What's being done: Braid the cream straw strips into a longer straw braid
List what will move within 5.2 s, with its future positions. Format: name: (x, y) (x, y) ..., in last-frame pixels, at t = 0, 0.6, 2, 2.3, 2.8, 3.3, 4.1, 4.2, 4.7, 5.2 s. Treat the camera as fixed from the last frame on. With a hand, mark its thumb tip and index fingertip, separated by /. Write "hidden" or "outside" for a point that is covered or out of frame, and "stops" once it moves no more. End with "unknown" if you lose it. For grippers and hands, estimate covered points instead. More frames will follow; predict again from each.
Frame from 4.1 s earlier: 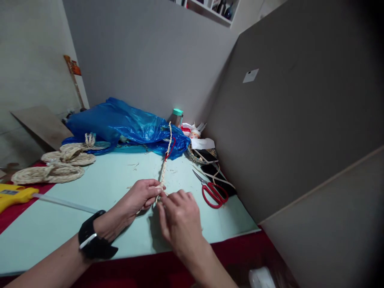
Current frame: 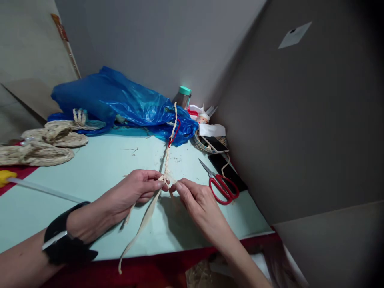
left hand: (169, 184)/(168, 186) (170, 183)/(167, 185) (160, 184)/(160, 187) (158, 189)/(158, 193) (157, 189)/(158, 195) (163, 192)/(161, 196) (167, 184)/(161, 193) (167, 184)/(162, 193) (171, 189)/(168, 191) (166, 186)/(164, 187)
right hand: (178, 184)/(174, 200) (175, 189)/(171, 192) (161, 186)/(161, 194) (162, 185)/(162, 193) (160, 187)/(161, 193) (166, 183)/(169, 187) (172, 193)/(165, 181) (173, 193)/(166, 181) (164, 209)/(157, 200) (166, 183)/(166, 191)

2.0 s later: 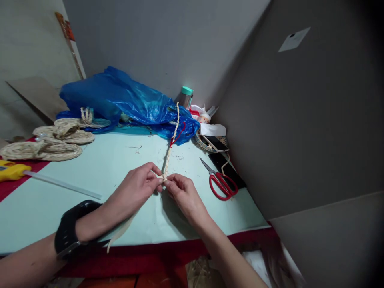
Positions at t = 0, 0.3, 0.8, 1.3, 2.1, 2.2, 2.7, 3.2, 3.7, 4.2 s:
left hand: (164, 179)/(164, 182) (162, 183)/(162, 188) (161, 183)/(162, 189) (167, 186)/(165, 190) (171, 179)/(165, 188) (170, 179)/(166, 188) (175, 183)/(171, 186) (170, 180)/(167, 182) (163, 180)/(165, 172) (163, 203)/(166, 210)
right hand: (165, 181)/(165, 188) (166, 180)/(166, 188) (164, 182)/(165, 187) (170, 178)/(172, 182) (175, 188)/(168, 177) (175, 188)/(169, 177) (168, 202)/(160, 194) (170, 177)/(169, 185) (164, 181)/(165, 194) (167, 181)/(159, 184)

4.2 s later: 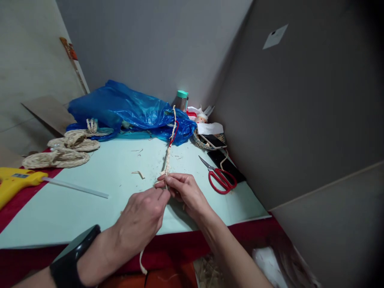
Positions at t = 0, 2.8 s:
loose cream straw strip: (223, 161) (227, 152)
right hand: (164, 177)/(158, 181) (237, 148)/(230, 146)

